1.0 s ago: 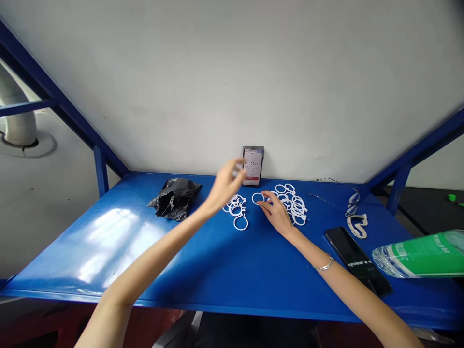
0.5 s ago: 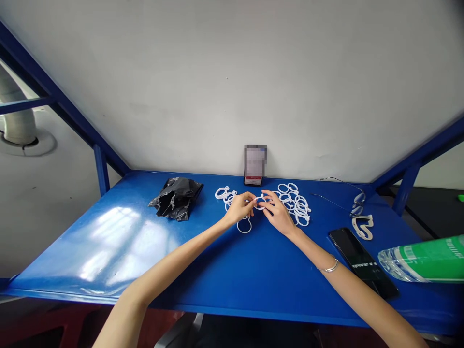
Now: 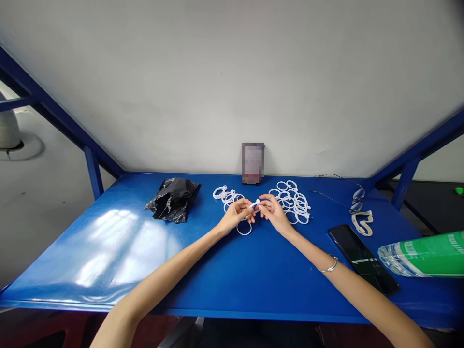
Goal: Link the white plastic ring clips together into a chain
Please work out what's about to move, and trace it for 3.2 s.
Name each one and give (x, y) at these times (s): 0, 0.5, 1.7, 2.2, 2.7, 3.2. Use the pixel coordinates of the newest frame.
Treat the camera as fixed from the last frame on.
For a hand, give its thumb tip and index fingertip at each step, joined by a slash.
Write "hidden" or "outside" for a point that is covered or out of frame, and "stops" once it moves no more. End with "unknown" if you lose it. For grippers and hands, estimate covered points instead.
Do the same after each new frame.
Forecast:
white plastic ring clip: hidden hidden (273, 195) (267, 197) (254, 209) (263, 217)
left hand: (255, 207)/(252, 208) (260, 210)/(255, 223) (251, 208)/(245, 206) (248, 205)/(245, 198) (256, 212)/(257, 209) (264, 218)/(257, 228)
right hand: (259, 205)/(259, 201) (260, 210)/(261, 220) (273, 199)/(267, 194) (267, 200)/(263, 203) (257, 209)/(256, 210) (260, 207)/(268, 219)

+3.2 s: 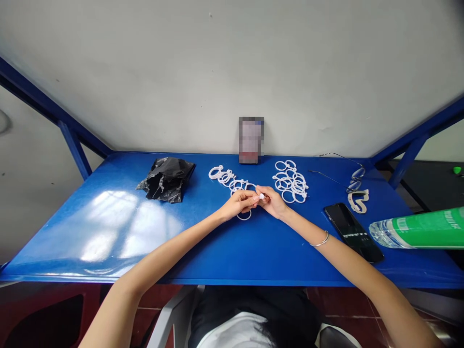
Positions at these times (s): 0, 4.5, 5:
right hand: (257, 186)/(265, 199) (280, 172)/(279, 169) (279, 173)/(274, 172)

